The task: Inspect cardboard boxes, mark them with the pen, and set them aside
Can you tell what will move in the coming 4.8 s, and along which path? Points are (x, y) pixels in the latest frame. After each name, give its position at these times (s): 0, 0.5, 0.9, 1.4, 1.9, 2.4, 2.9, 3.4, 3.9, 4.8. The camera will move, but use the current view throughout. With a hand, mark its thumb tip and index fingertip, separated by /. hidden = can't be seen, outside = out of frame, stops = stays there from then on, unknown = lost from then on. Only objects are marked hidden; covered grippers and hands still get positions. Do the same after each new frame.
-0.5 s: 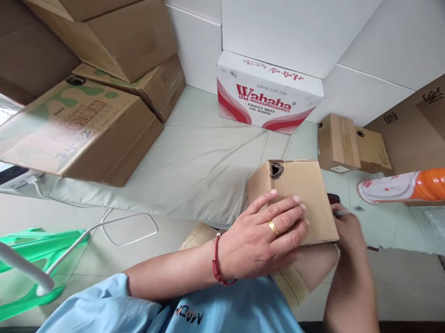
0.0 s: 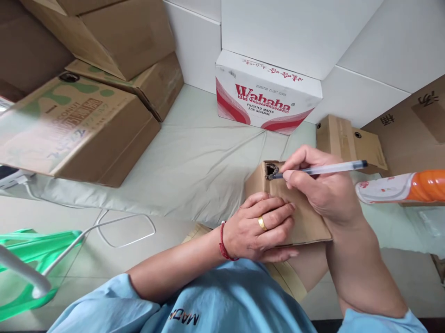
plain brown cardboard box: (291, 203) (287, 201) (287, 202) (283, 200) (283, 201) (282, 201) (280, 202) (287, 204) (294, 205) (298, 209)
clear pen with black tip: (320, 169) (321, 179) (327, 174) (327, 170) (328, 170) (330, 175) (328, 178) (352, 171) hidden hidden
black smartphone: (350, 227) (350, 227) (350, 227) (350, 227) (350, 227) (350, 227) (350, 227) (350, 227) (350, 227) (340, 224)
left hand: (297, 257)/(294, 228) (284, 256)/(286, 221) (285, 257)/(287, 223) (283, 257)/(285, 217) (284, 256)/(285, 217) (284, 257)/(285, 217) (283, 255)/(285, 218) (286, 256)/(285, 216) (284, 256)/(284, 212) (278, 250)/(279, 214)
right hand: (288, 173)/(290, 177) (286, 175)/(287, 183) (294, 170)/(292, 179) (295, 163)/(293, 171) (295, 164)/(293, 171) (297, 170)/(296, 177) (293, 173)/(293, 180) (324, 153)/(323, 155) (304, 212)/(307, 200) (323, 222)/(338, 223)

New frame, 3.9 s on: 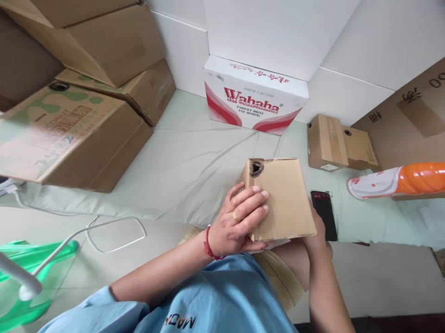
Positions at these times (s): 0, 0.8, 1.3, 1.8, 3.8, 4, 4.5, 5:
plain brown cardboard box: (277, 200) (280, 203) (249, 201) (249, 201) (249, 201) (249, 201) (280, 191) (294, 200)
black smartphone: (325, 215) (330, 217) (294, 216) (282, 212) hidden (322, 214) hidden hidden
left hand: (274, 253)/(273, 209) (269, 247)/(267, 210) (249, 235)/(245, 211) (245, 237)/(243, 222) (236, 216)/(241, 204) (234, 212)/(241, 202) (248, 225)/(256, 196) (281, 250)/(307, 235)
right hand: (299, 210)/(302, 198) (318, 220)/(334, 220) (266, 236)/(317, 209) (260, 227)/(302, 206) unknown

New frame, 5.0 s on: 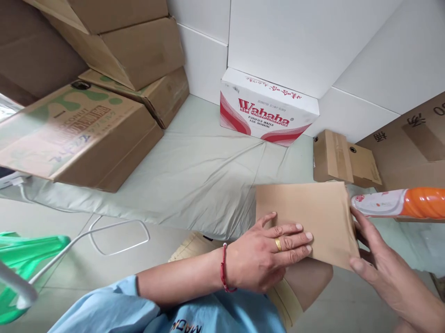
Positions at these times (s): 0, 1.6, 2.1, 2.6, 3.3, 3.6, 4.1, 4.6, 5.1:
plain brown cardboard box: (307, 220) (355, 156) stops
green-printed coconut cardboard box: (85, 135) (85, 135) (85, 135) (108, 148) (135, 163) (177, 189) (262, 220) (283, 214) (284, 203)
left hand: (285, 268)/(313, 253) (232, 217)/(238, 214) (107, 156)/(27, 134) unknown
right hand: (340, 254)/(349, 209) (330, 176)/(333, 169) (235, 223)/(228, 213) (236, 221)/(229, 213) (239, 172)/(241, 161) (229, 177)/(229, 164) (308, 239)/(308, 220) (329, 233)/(317, 217) (330, 226)/(320, 219)

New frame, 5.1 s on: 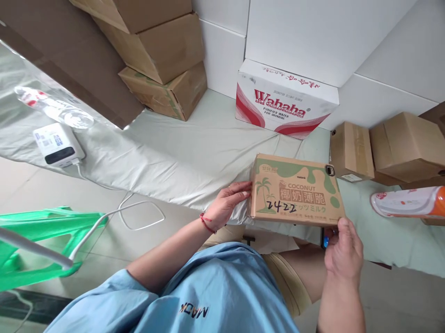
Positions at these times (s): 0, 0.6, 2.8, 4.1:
green-printed coconut cardboard box: (296, 192) (310, 222) (309, 230) (301, 210)
left hand: (251, 194)/(253, 184) (279, 250)/(269, 186) (240, 182)/(253, 190) (244, 211)/(270, 200)
right hand: (344, 218)/(335, 211) (354, 228)/(343, 217) (386, 245)/(367, 218) (345, 231)/(338, 215)

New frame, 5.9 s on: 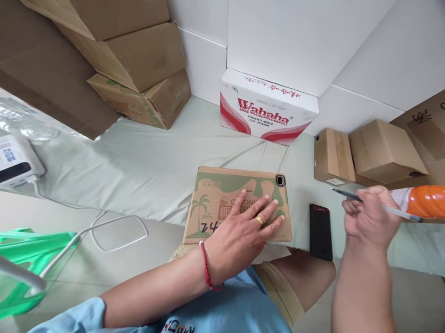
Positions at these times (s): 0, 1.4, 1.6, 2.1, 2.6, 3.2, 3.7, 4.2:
clear pen with black tip: (378, 204) (310, 193) (311, 195) (318, 198) (312, 195) (308, 193) (310, 192) (313, 194)
right hand: (352, 186)/(363, 199) (289, 179)/(286, 182) (292, 184)/(288, 186) (299, 187)/(296, 187) (296, 181)/(292, 182) (291, 177)/(288, 179) (295, 179)/(291, 179) (298, 182)/(295, 182)

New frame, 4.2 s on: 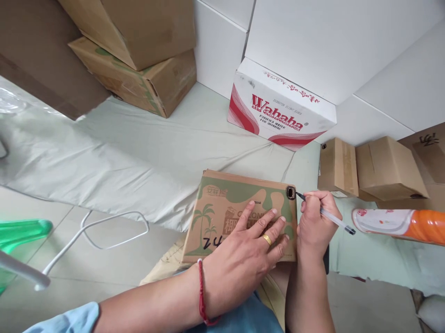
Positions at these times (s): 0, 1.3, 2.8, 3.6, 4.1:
clear pen with black tip: (325, 213) (299, 211) hidden hidden (306, 216)
black smartphone: (326, 259) (326, 259) (309, 244) (320, 237) (327, 240)
left hand: (277, 256)/(288, 239) (278, 257)/(281, 241) (235, 252)/(249, 228) (236, 254)/(249, 228) (222, 242)/(230, 218)
right hand: (310, 197)/(306, 197) (297, 211)/(294, 205) (288, 238)/(312, 228) (300, 225)/(324, 222) (316, 233)/(333, 243)

